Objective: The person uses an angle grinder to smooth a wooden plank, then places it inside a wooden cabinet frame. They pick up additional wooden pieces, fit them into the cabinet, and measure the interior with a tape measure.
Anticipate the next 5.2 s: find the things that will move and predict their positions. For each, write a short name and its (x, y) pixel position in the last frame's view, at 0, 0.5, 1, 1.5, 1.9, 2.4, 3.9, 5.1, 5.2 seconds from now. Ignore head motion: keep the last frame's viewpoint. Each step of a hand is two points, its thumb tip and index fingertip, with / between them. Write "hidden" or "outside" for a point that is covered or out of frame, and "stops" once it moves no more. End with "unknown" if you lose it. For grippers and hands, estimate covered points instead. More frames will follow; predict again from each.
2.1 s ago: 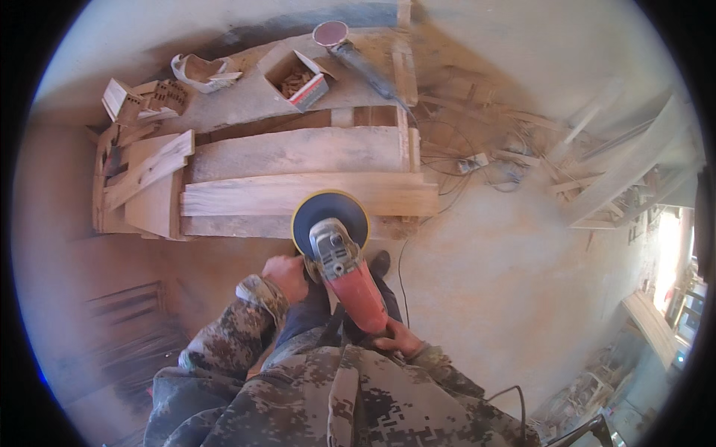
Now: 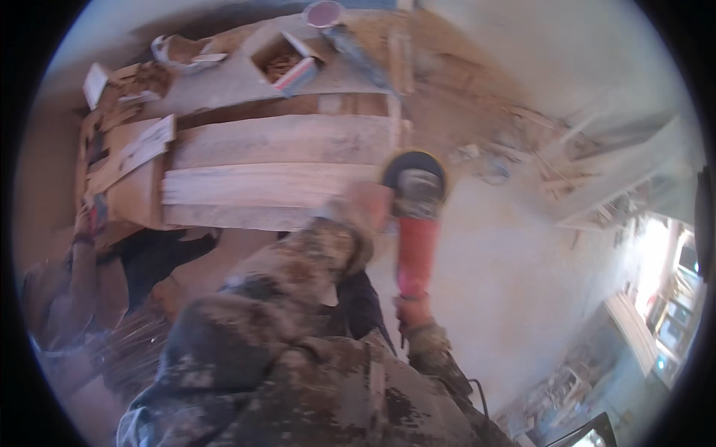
large red angle grinder: (417, 227) (390, 226) (292, 197) (227, 261) (209, 296) (219, 300) (216, 208) (300, 214) (332, 208)
long pale wooden plank: (285, 183) (285, 183) (285, 183) (285, 183) (261, 176) (259, 164) (186, 190) stops
left hand: (384, 209)/(378, 207) (349, 220)/(349, 215) (251, 212)/(254, 209) (196, 287)/(196, 285) (200, 325)/(201, 323) (211, 332)/(212, 330) (185, 228)/(188, 225) (259, 212)/(256, 208) (281, 199)/(282, 196)
right hand: (392, 298)/(396, 298) (382, 299)/(388, 298) (326, 274)/(328, 264) (280, 300)/(285, 284) (297, 202)/(282, 164) (311, 165)/(316, 156) (267, 265)/(268, 259) (309, 292)/(312, 289) (328, 286)/(332, 284)

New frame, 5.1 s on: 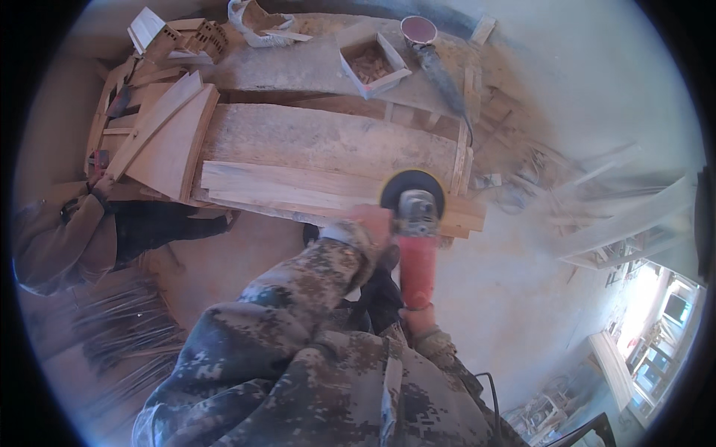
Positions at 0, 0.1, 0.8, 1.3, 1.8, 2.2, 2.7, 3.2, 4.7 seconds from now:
large red angle grinder: (417, 241) (445, 240) (310, 189) (268, 187) (297, 186) (318, 241) (263, 285) (208, 284) (174, 308)
left hand: (390, 235)/(381, 229) (414, 226)/(409, 222) (269, 197)/(269, 195) (228, 202)/(231, 200) (264, 186)/(260, 182) (277, 219)/(274, 212) (220, 278)/(222, 271) (174, 287)/(176, 278) (153, 301)/(151, 296)
right hand: (401, 312)/(404, 309) (418, 307)/(421, 305) (338, 261)/(343, 257) (306, 257)/(311, 251) (323, 259)/(327, 251) (293, 311)/(299, 308) (262, 332)/(268, 327) (233, 342)/(234, 334) (191, 358)/(200, 354)

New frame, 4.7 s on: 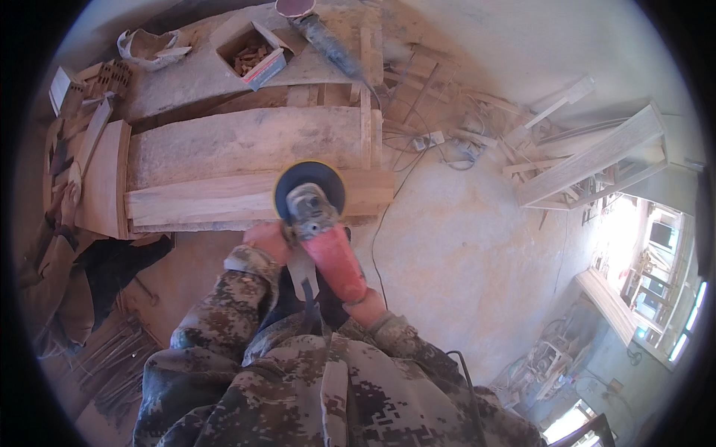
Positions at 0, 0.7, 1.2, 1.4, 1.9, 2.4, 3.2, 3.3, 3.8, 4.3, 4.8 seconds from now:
large red angle grinder: (323, 239) (357, 236) (369, 251) (380, 242) (393, 222) (233, 212) (200, 214) (199, 223) (187, 319) (214, 328) (219, 303)
long pale wooden plank: (257, 197) (257, 197) (257, 197) (257, 197) (257, 197) (257, 197) (257, 197) (257, 197) (249, 189) (251, 148) (279, 140)
left hand: (294, 236)/(286, 231) (326, 230)/(315, 223) (333, 240)/(321, 232) (343, 230)/(335, 226) (356, 214)/(351, 208) (212, 222)/(213, 217) (184, 227)/(190, 225) (185, 241)/(187, 237) (206, 350)/(207, 348) (235, 362)/(236, 359) (220, 350)/(220, 349)
right hand: (345, 305)/(352, 297) (358, 304)/(359, 294) (368, 311)/(370, 300) (373, 308)/(375, 297) (389, 291)/(394, 292) (291, 281)/(300, 279) (272, 285)/(278, 275) (275, 292)/(280, 280) (298, 222)/(283, 175) (330, 150)/(324, 137) (313, 208)/(311, 196)

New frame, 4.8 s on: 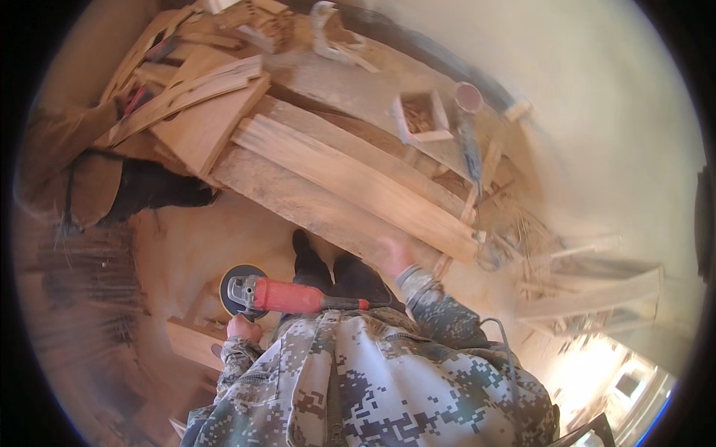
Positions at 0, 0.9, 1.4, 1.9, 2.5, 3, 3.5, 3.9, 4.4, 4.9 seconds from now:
large red angle grinder: (277, 296) (493, 287) (614, 221) (572, 212) (510, 213) (490, 180) (493, 210) stops
small grey angle grinder: (470, 140) (470, 140) (470, 140) (470, 140) (470, 140) (470, 140) (470, 140) (470, 140) (497, 136) (473, 239)
left hand: (251, 325)/(247, 323) (475, 240)/(483, 233) (455, 257)/(466, 254) (420, 206)/(410, 187) (422, 192)/(415, 178) (428, 195)/(419, 182) (435, 192)/(432, 180) (446, 191)/(438, 179) (461, 194)/(451, 176) (459, 250)/(464, 242)
right hand: (376, 256)/(377, 245) (435, 322)/(442, 316) (518, 235)/(510, 224) (516, 264)/(508, 258) (466, 241)/(465, 241) (445, 207)/(446, 208) (485, 234)/(485, 237) (491, 176)/(496, 168) (487, 165)/(501, 145) (452, 270)/(467, 245)

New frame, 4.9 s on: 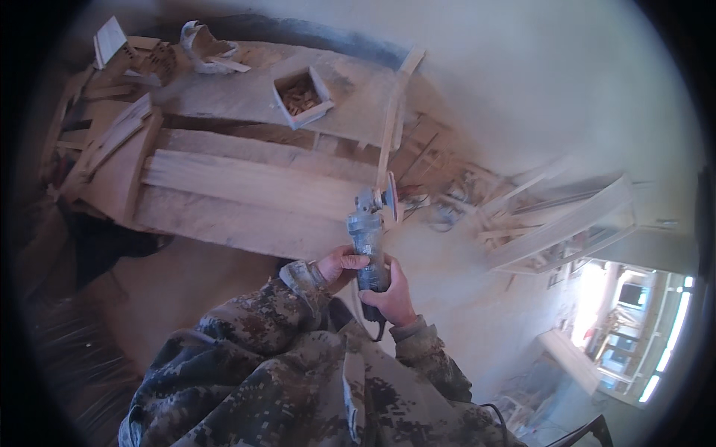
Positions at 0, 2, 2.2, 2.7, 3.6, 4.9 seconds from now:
small grey angle grinder: (368, 246) (249, 245) (290, 251) (269, 251) (330, 261) (420, 333)
long pale wooden plank: (266, 188) (266, 214) (271, 213) (280, 215) (295, 216) (298, 204)
left hand: (367, 263)/(375, 250) (202, 207)/(202, 204) (202, 203)/(203, 200) (195, 203)/(197, 198) (191, 202)/(194, 194) (283, 194)/(282, 189)
right hand: (368, 288)/(379, 252) (229, 270)/(255, 254) (266, 273)/(291, 263) (259, 279)/(288, 259) (314, 287)/(340, 271) (408, 333)/(417, 325)

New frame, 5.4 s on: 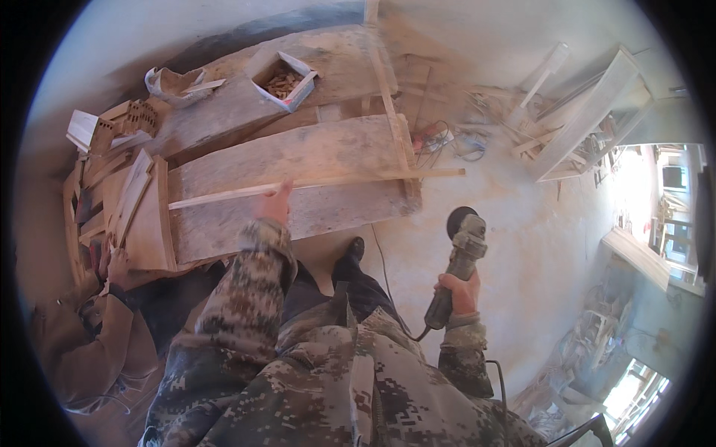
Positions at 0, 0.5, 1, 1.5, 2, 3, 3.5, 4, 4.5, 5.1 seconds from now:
small grey angle grinder: (460, 264) (352, 235) (393, 223) (446, 223) (470, 222) (444, 277) (342, 214) (449, 199) (422, 206) (367, 207)
long pale wooden plank: (315, 182) (317, 183) (324, 186) (317, 187) (329, 184) (310, 182) (303, 187) (306, 187) (303, 188) (296, 189)
left hand: (297, 192)/(285, 199) (262, 198)/(257, 195) (259, 199)/(253, 195) (256, 199)/(252, 194) (254, 199)/(249, 194) (252, 210)/(259, 198) (259, 202)/(259, 199) (260, 202)/(260, 198) (255, 203)/(256, 198) (260, 200)/(260, 196)
right hand: (444, 277)/(453, 261) (341, 266)/(359, 238) (375, 248)/(396, 228) (429, 235)/(439, 221) (455, 228)/(466, 220) (427, 290)/(437, 276) (339, 242)/(356, 215) (433, 214)/(442, 200) (408, 229)/(427, 206) (358, 235)/(372, 207)

